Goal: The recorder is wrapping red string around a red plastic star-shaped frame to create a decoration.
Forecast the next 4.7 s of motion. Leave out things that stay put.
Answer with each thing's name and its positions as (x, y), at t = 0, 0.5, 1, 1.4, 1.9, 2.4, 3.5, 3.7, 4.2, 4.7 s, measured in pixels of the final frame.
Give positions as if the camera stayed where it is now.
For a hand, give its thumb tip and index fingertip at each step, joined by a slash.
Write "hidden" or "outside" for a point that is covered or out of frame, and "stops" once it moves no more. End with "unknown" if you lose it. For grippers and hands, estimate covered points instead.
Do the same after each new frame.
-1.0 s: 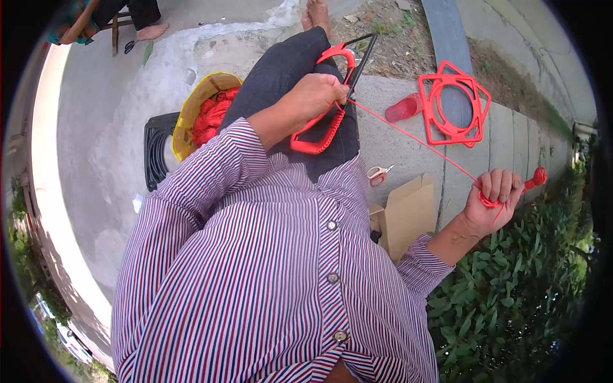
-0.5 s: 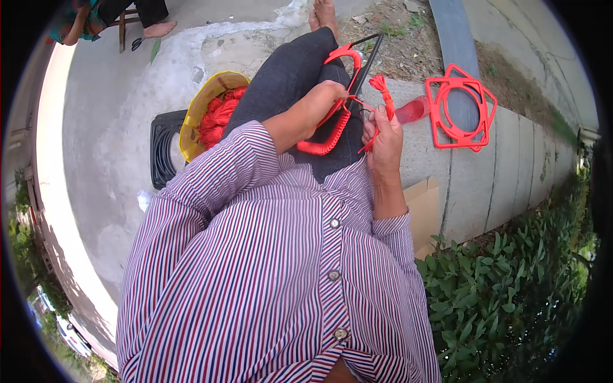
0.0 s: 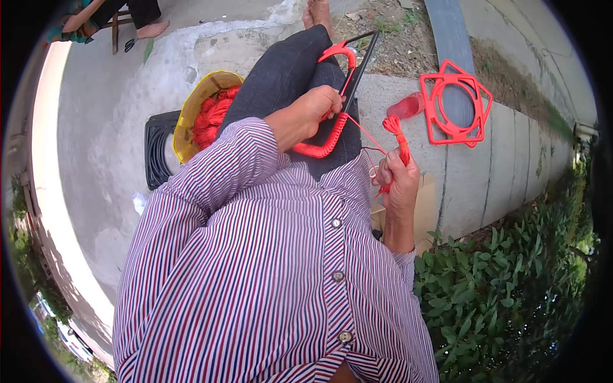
bundle of red string: (399, 151) (374, 142) (319, 108) (390, 119) (390, 133) (401, 159) (461, 131) (511, 226) (399, 163) (323, 88)
left hand: (339, 108)/(342, 102) (369, 132)/(375, 127) (310, 98)/(321, 93) (331, 89)/(332, 82) (342, 116)/(348, 108) (346, 112)/(349, 106) (356, 88)/(352, 95) (344, 94)/(344, 93) (362, 141)/(363, 125) (319, 78)/(333, 67)
right hand: (392, 151)/(390, 155) (377, 141)/(353, 149) (372, 105)/(362, 103) (415, 127)/(414, 131) (406, 124)/(403, 116) (392, 152)/(397, 134) (471, 127)/(457, 119) (534, 219)/(525, 214) (421, 152)/(398, 151) (396, 104)/(379, 103)

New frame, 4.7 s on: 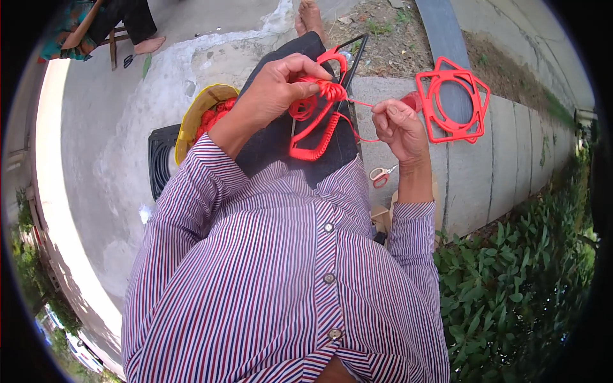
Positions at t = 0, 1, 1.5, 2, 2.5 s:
bundle of red string: (314, 95) (480, 262) (356, 139) (346, 102) (470, 200)
left hand: (310, 85)/(322, 74) (341, 113)/(345, 110) (326, 104)/(318, 112) (344, 82)/(337, 95) (336, 107)/(337, 102)
right hand: (388, 105)/(372, 105) (543, 290)/(531, 248) (360, 141)/(358, 131) (349, 103)/(352, 92) (490, 178)/(472, 194)

